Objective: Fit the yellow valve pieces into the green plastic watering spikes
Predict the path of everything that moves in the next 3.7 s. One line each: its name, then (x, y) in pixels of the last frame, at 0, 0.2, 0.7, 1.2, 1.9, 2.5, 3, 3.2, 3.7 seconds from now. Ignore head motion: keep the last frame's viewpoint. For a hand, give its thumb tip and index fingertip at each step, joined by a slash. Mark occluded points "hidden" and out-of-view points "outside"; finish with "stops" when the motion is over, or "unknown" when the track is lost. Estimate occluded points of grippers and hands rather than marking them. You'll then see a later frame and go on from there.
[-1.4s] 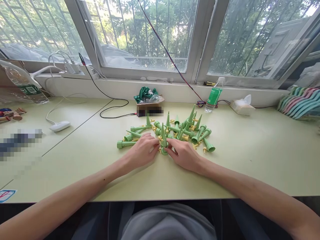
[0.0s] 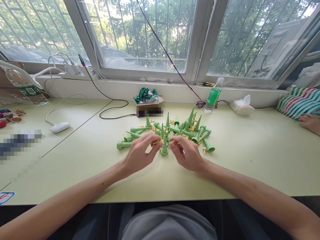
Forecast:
green plastic watering spike: (165, 147) (165, 147) (165, 147) (163, 146) (160, 142) stops
small yellow valve piece: (162, 142) (166, 148) (166, 146) (168, 142) (168, 144) stops
left hand: (160, 143)/(161, 143) (162, 151)/(168, 149) (165, 151)/(163, 145) (164, 147)/(161, 145) (161, 142)/(157, 145) (162, 143)/(160, 143) (161, 142)/(158, 144) (161, 142)/(157, 144) (162, 146)/(159, 146)
right hand: (171, 145)/(169, 143) (170, 151)/(166, 149) (172, 147)/(170, 149) (173, 144)/(171, 146) (172, 145)/(170, 146) (171, 146)/(168, 147) stops

